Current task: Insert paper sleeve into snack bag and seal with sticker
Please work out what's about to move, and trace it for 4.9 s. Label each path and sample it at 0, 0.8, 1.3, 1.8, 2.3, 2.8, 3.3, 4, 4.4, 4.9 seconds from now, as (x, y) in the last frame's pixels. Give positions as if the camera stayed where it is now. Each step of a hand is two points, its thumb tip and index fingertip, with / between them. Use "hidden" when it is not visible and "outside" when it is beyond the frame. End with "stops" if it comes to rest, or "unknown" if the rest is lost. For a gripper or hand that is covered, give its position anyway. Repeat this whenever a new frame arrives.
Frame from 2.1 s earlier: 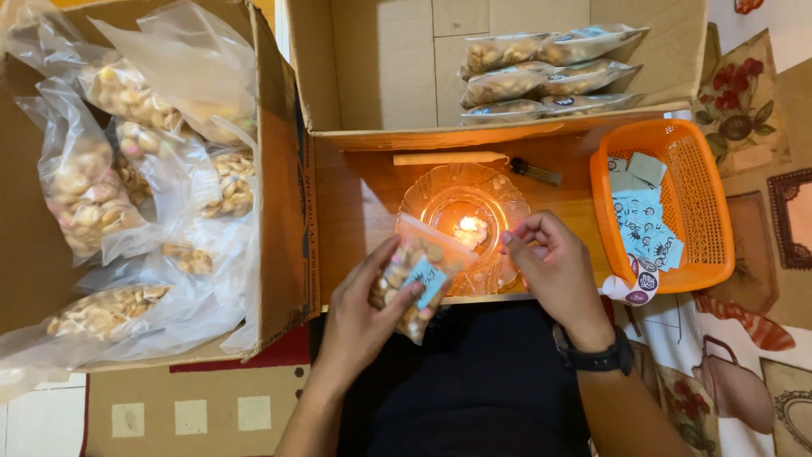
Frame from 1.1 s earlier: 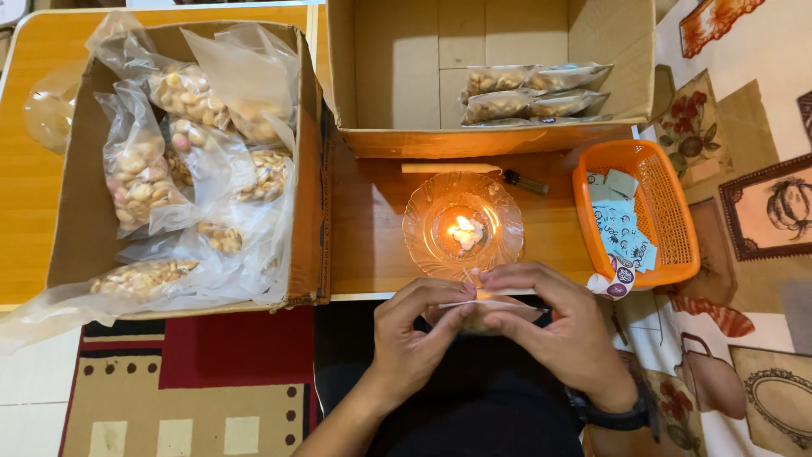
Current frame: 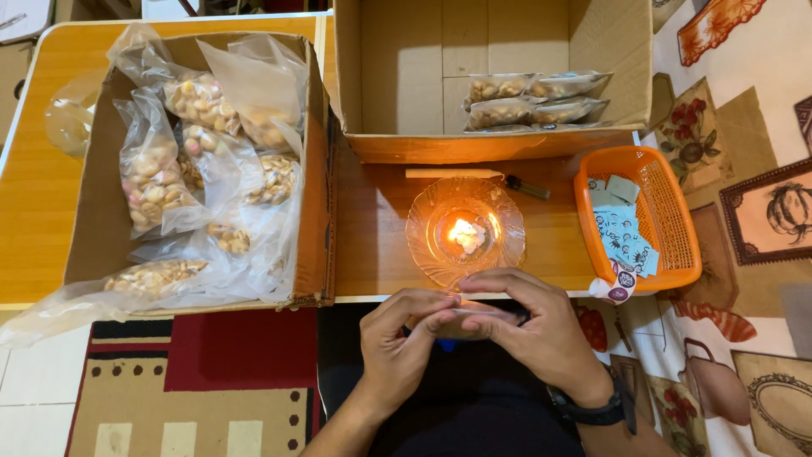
clear snack bag with blue label: (459, 320) (455, 308) (460, 311) (455, 313) (465, 302) (481, 296) (503, 266) (496, 254) (496, 251) (501, 244)
left hand: (450, 313)/(452, 307) (433, 299)/(435, 298) (449, 305)/(455, 297) (445, 307)/(448, 301) (443, 300)/(450, 300) (454, 283)/(459, 284) (462, 259)/(459, 262) (453, 251)/(448, 267) (448, 251)/(447, 269) (456, 237)/(454, 256)
right hand: (463, 322)/(461, 291) (472, 301)/(475, 296) (473, 302)/(466, 295) (465, 305)/(466, 300) (490, 286)/(490, 286) (508, 263)/(505, 258) (515, 226)/(513, 225) (492, 206)/(490, 210) (489, 210)/(489, 213) (495, 199)/(498, 202)

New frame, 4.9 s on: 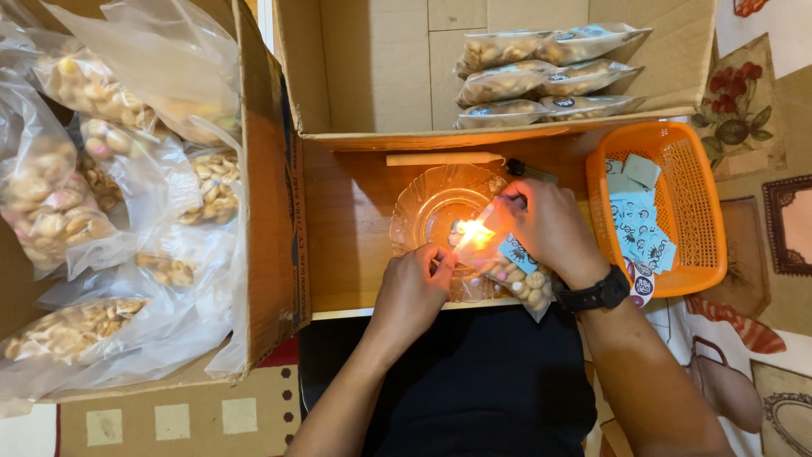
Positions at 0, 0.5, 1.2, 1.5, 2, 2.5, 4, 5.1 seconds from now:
clear snack bag with blue label: (506, 260) (525, 246) (561, 275) (542, 327) (503, 393) (456, 420) (463, 412) (465, 405)
left hand: (454, 256)/(451, 277) (458, 270)/(451, 281) (452, 311)/(450, 304) (495, 369)/(477, 334) (454, 392)/(460, 385) (442, 415)/(441, 408) (446, 403)/(447, 397) (459, 386)/(460, 379)
right hand: (498, 201)/(501, 201) (522, 189)/(522, 188) (578, 214)/(577, 216) (586, 294)/(593, 283) (562, 365)/(561, 350) (466, 412)/(464, 384) (480, 407)/(482, 390) (471, 388)/(473, 382)

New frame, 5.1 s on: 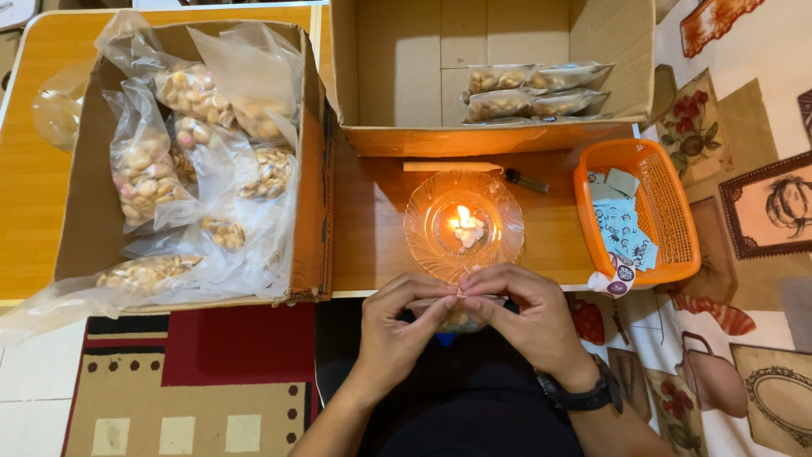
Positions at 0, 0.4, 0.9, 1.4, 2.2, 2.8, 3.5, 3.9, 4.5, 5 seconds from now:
clear snack bag with blue label: (459, 316) (459, 308) (489, 299) (487, 290) (504, 260) (496, 250) (494, 248) (503, 244) (518, 227) (521, 221)
left hand: (455, 300)/(456, 294) (446, 273)/(452, 267) (460, 263)/(472, 259) (450, 265)/(459, 260) (461, 250)/(460, 265) (451, 250)/(449, 268) (449, 247)/(445, 266) (450, 244)/(448, 260) (449, 253)/(448, 265) (447, 257)/(444, 268)
right hand: (465, 303)/(467, 300) (466, 277)/(468, 265) (504, 244)/(509, 254) (520, 246)/(512, 250) (509, 216)/(510, 228) (488, 208)/(495, 216) (485, 207)/(493, 215) (492, 198)/(498, 203) (514, 178)/(520, 187) (524, 170)/(530, 177)

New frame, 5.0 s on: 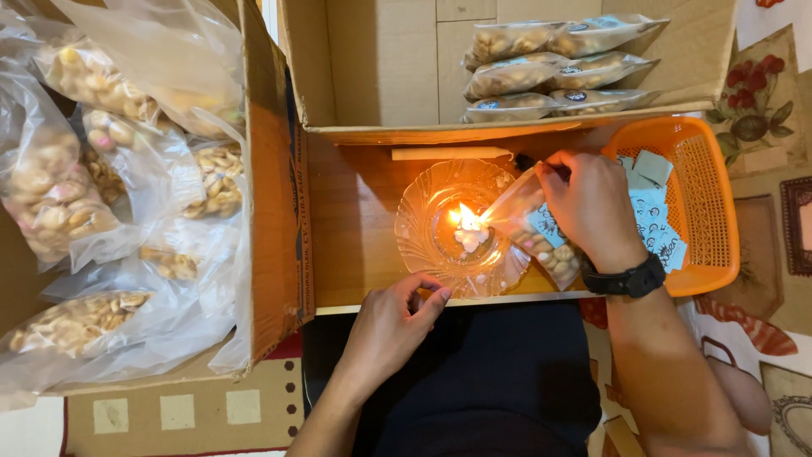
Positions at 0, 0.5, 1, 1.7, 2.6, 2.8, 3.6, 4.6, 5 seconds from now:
clear snack bag with blue label: (535, 228) (535, 301) (524, 362) (490, 410) (542, 407) (557, 412) (593, 399) (635, 391) (644, 388)
round red sticker: hidden hidden hidden hidden hidden hidden hidden (691, 333) (710, 342)
strip of round stickers: hidden hidden hidden hidden hidden hidden (638, 290) (656, 296) (653, 292)
left hand: (449, 292)/(444, 300) (465, 328)/(456, 299) (491, 371)/(491, 364) (479, 416)/(478, 405) (528, 412)/(524, 404) (574, 409)/(579, 373) (629, 347)/(625, 350) (674, 343)/(677, 335) (675, 344)/(690, 337)
right hand: (541, 167)/(547, 174) (575, 258)/(578, 258) (569, 326)/(568, 317) (504, 407)/(498, 393) (569, 410)/(569, 398) (585, 406)/(584, 395) (661, 319)/(665, 317) (681, 342)/(700, 326) (701, 341)/(712, 334)

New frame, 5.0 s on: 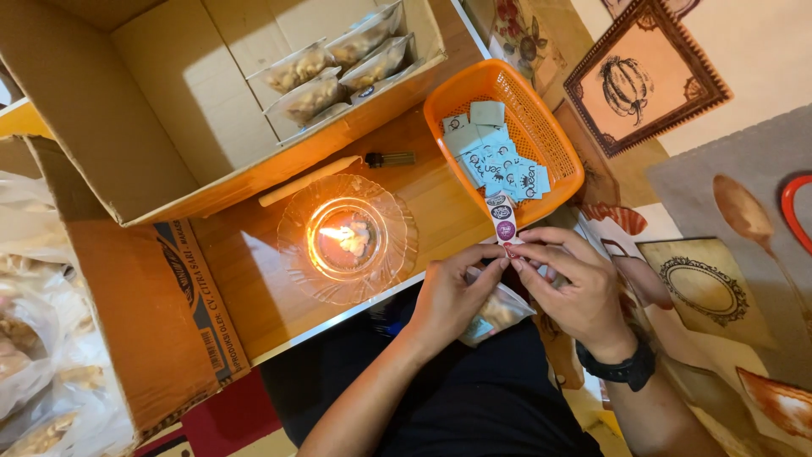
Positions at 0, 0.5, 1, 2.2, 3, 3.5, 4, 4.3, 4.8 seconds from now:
clear snack bag with blue label: (494, 314) (487, 314) (428, 374) (333, 418) (302, 409) (297, 384) (263, 376) (268, 377) (273, 377)
round red sticker: (511, 253) (497, 268) (483, 285) (341, 355) (321, 300) (305, 287) (298, 363) (301, 365) (303, 358)
strip of round stickers: (504, 223) (494, 203) (499, 220) stops
left hand: (505, 265)/(515, 253) (492, 269)/(488, 230) (462, 302)/(466, 295) (338, 362)/(340, 363) (309, 432)/(327, 387) (330, 404)/(318, 347) (312, 375)/(267, 340) (313, 377)/(263, 348) (318, 378)/(265, 349)
right hand: (509, 255)/(507, 246) (564, 231)/(557, 220) (478, 280)/(491, 276) (355, 366)/(351, 344) (324, 374)/(334, 302) (314, 359)/(318, 289) (308, 370)/(303, 362) (308, 370)/(306, 364) (311, 358)/(308, 353)

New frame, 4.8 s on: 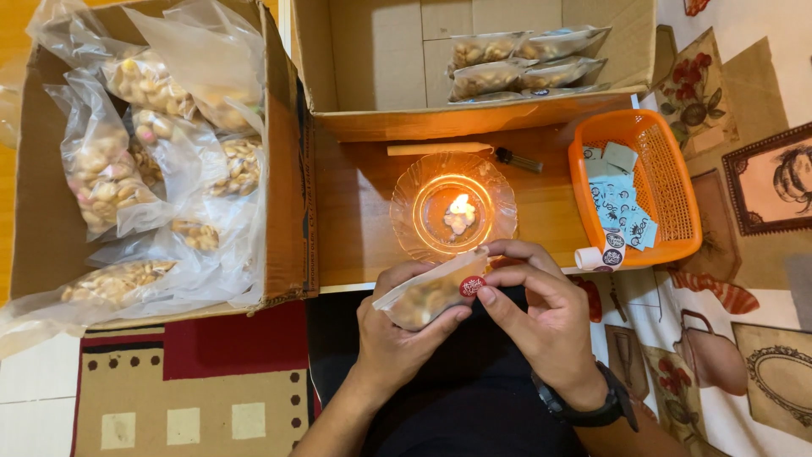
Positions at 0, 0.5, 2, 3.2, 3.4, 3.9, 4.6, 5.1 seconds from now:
clear snack bag with blue label: (431, 293) (436, 297) (453, 313) (466, 126) (446, 13) (408, 72) (407, 82) (397, 71)
left hand: (466, 311)/(430, 266) (470, 313)/(431, 269) (480, 347)/(467, 291) (434, 89)/(423, 103) outside/(400, 5) (370, 63)/(369, 69) (362, 83)/(367, 82) (356, 58)/(345, 56)
right hand: (483, 289)/(477, 284) (478, 287)/(480, 285) (470, 298)/(473, 297) (490, 101)/(491, 87) outside (436, 65)/(439, 59) (439, 81)/(445, 75) (444, 45)/(443, 48)

